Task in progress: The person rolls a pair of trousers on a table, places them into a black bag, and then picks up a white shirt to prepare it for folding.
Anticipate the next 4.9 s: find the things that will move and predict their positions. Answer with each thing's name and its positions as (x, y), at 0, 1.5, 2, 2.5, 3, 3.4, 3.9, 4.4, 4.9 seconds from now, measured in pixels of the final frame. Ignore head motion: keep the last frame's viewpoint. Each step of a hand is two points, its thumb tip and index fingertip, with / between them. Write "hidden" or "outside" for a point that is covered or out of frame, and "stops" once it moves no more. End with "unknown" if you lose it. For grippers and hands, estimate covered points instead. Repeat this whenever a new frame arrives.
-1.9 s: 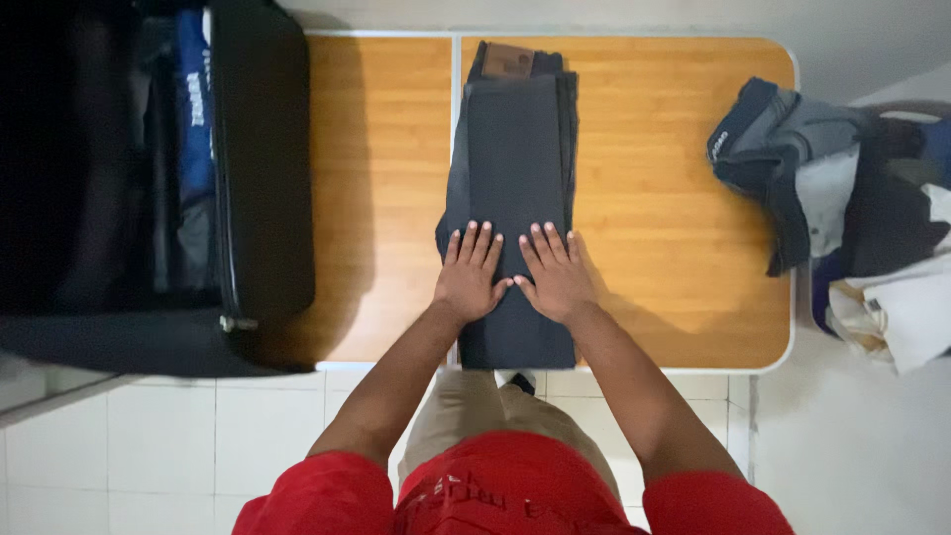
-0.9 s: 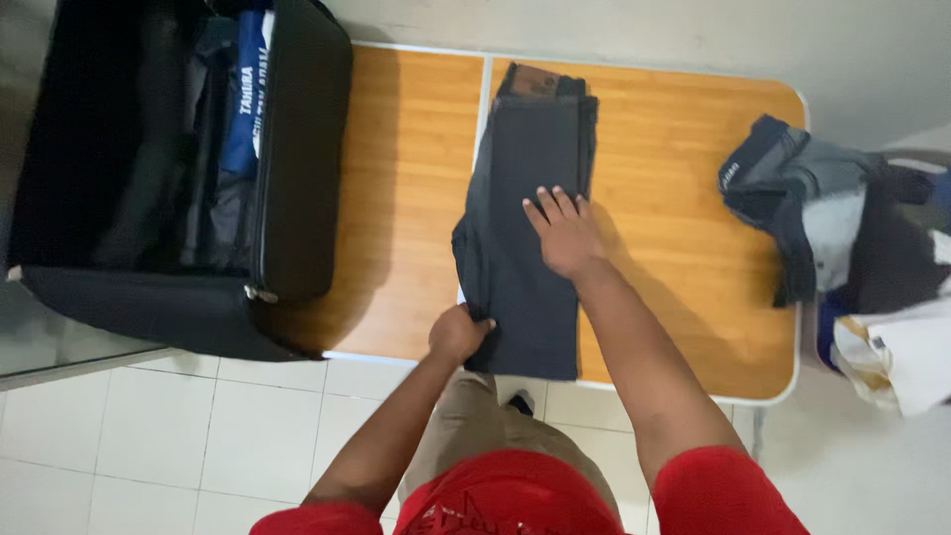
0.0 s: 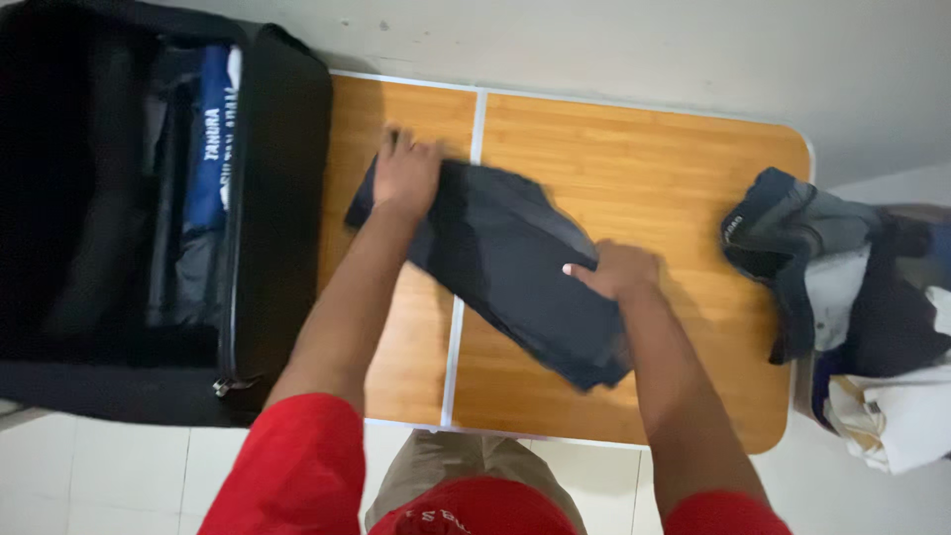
dark grey trousers: (502, 260) (549, 305) (548, 309) (552, 322) (545, 324) (542, 321) (540, 317) (546, 318) (543, 298)
left hand: (430, 166)/(431, 147) (508, 386)/(480, 365) (483, 376)/(481, 369) (487, 414)/(470, 394) (472, 432)/(494, 405) (471, 428)/(494, 402) (485, 417)/(491, 387) (496, 401)/(497, 379) (505, 418)/(515, 389)
right hand: (566, 273)/(600, 256) (573, 386)/(577, 397) (563, 396)/(558, 389) (555, 427)/(569, 411) (531, 471)/(527, 431) (549, 444)/(534, 415) (555, 419)/(547, 407) (540, 431)/(550, 410) (547, 377)/(557, 366)

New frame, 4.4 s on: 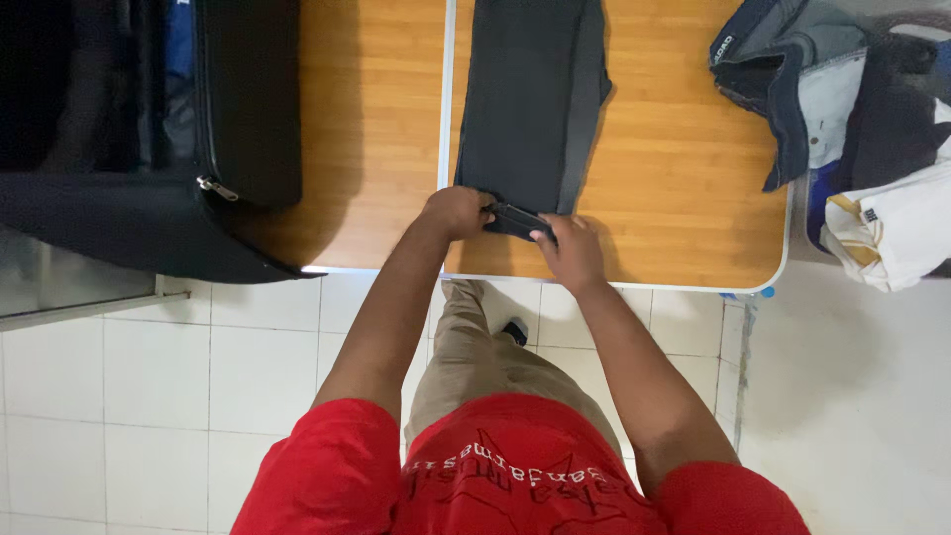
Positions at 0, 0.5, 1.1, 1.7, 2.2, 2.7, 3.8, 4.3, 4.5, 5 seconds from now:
dark grey trousers: (528, 107) (524, 98) (529, 97) (529, 92) (531, 85) (530, 77) stops
left hand: (489, 220)/(489, 206) (499, 231)/(505, 199) (496, 206)/(508, 179) (521, 205)/(508, 184) (528, 183)/(516, 163) (523, 202)/(517, 143) (522, 190)/(514, 135) stops
right hand: (532, 232)/(541, 214) (538, 198)/(549, 194) (528, 195)/(533, 179) (533, 210)/(540, 181) (539, 195)/(547, 174) (535, 178)/(545, 161) (537, 193)/(542, 132) (541, 156)/(543, 125) (516, 111)/(516, 76) (505, 66)/(520, 27)

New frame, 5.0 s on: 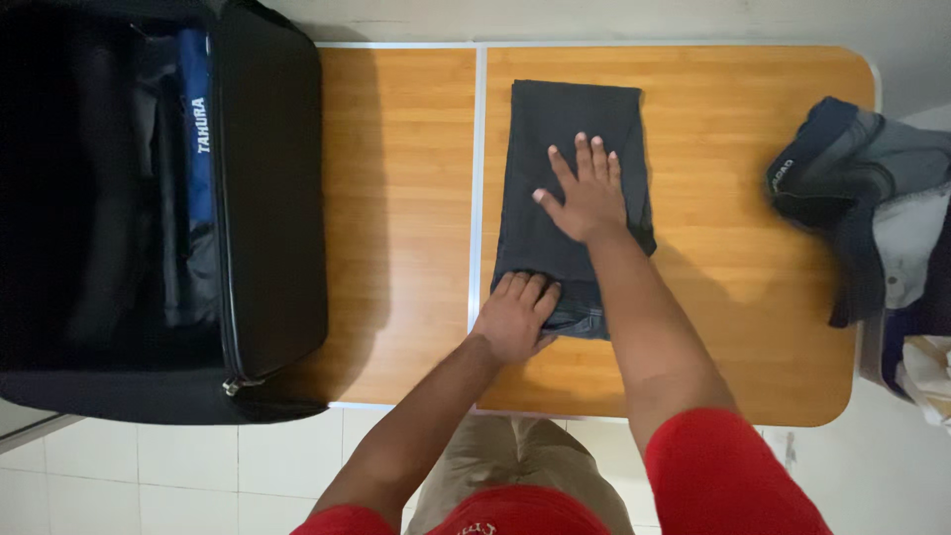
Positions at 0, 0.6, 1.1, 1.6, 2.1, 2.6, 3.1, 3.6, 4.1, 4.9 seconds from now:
dark grey trousers: (572, 213) (558, 208) (555, 203) (558, 207) (564, 213) (564, 225) (571, 240) (562, 234) (563, 229) (560, 207)
left hand: (552, 339)/(554, 283) (550, 337)/(549, 279) (546, 333)/(548, 276) (542, 339)/(547, 279) (546, 335)/(548, 278) (554, 339)/(551, 289) (562, 348)/(558, 298) (545, 326)/(539, 275) (545, 321)/(539, 264) (550, 288)/(543, 220)
right hand: (539, 194)/(556, 148) (599, 100)/(609, 86) (570, 91)/(585, 60) (508, 129)/(516, 83) (627, 152)/(656, 118) (568, 349)/(571, 305) (588, 326)/(582, 291) (568, 330)/(575, 283) (552, 298)/(574, 267) (556, 235)/(572, 229)

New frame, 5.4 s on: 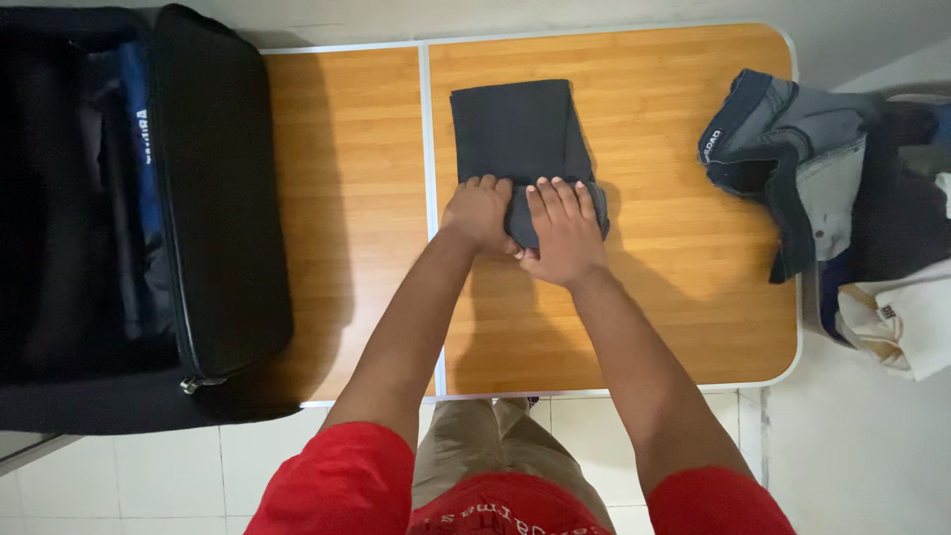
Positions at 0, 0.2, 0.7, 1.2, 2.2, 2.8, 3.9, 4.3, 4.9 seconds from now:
dark grey trousers: (525, 178) (523, 176) (522, 164) (522, 170) (525, 116) (528, 108) (526, 189) (506, 281) (493, 414)
left hand: (515, 257)/(505, 191) (516, 261)/(506, 180) (510, 212)/(507, 174) (511, 218)/(506, 166) (522, 170)/(494, 85) (507, 156)/(497, 71) (506, 202)/(444, 129) (458, 227)/(509, 209) (393, 394)/(474, 316)
right hand: (526, 252)/(533, 187) (526, 245)/(528, 182) (525, 233)/(523, 170) (527, 220)/(526, 157) (511, 100)/(522, 101) (507, 74)/(510, 57) (509, 216)/(552, 162) (516, 311)/(511, 244) (532, 468)/(476, 377)

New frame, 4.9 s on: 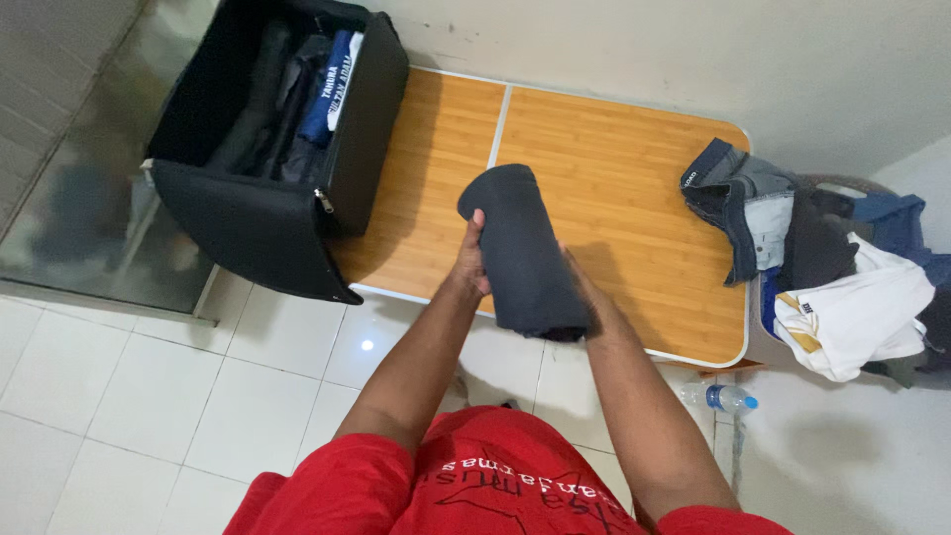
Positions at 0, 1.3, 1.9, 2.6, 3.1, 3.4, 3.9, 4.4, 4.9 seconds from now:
dark grey trousers: (525, 253) (336, 184) (302, 60) outside (275, 0) (293, 47) (324, 106) (307, 85) (306, 93)
left hand: (474, 210)/(523, 204) (315, 159)/(360, 168) (255, 48)/(316, 39) outside outside (270, 26)/(313, 41) (318, 90)/(326, 110) (306, 76)/(294, 92) (300, 82)/(315, 114)
right hand: (553, 243)/(516, 239) (334, 145)/(345, 141) (359, 123)/(331, 142) (224, 161)/(259, 174) (232, 194)/(254, 205) (374, 128)/(374, 130) (301, 108)/(352, 102) (295, 132)/(331, 93) (309, 115)/(323, 103)

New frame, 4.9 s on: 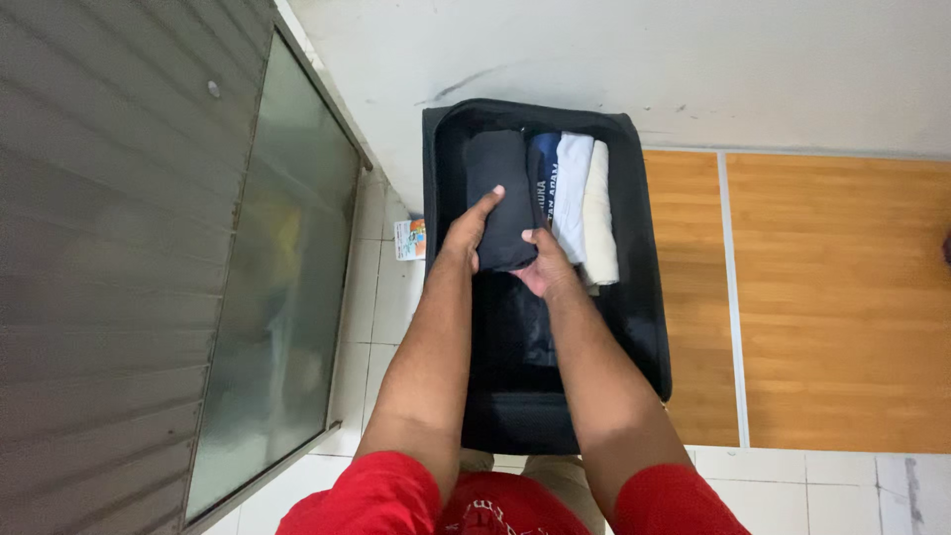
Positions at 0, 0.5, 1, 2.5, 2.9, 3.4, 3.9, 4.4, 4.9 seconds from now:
dark grey trousers: (499, 199) (481, 190) (482, 195) (480, 206) (491, 208) (497, 212) stops
left hand: (501, 192)/(494, 214) (500, 205)/(451, 204) (505, 210)/(450, 204) (503, 224)/(445, 206) (517, 232)/(455, 206) (504, 224)/(464, 211) (514, 227)/(465, 214) (508, 225)/(463, 213) (519, 221)/(463, 211)
right hand: (524, 235)/(515, 206) (503, 232)/(494, 207) (501, 220)/(520, 203) (522, 265)/(531, 231) (520, 230)/(534, 211) (482, 225)/(490, 179) (482, 223)/(487, 176) (482, 220)/(487, 176) (519, 242)/(529, 216)

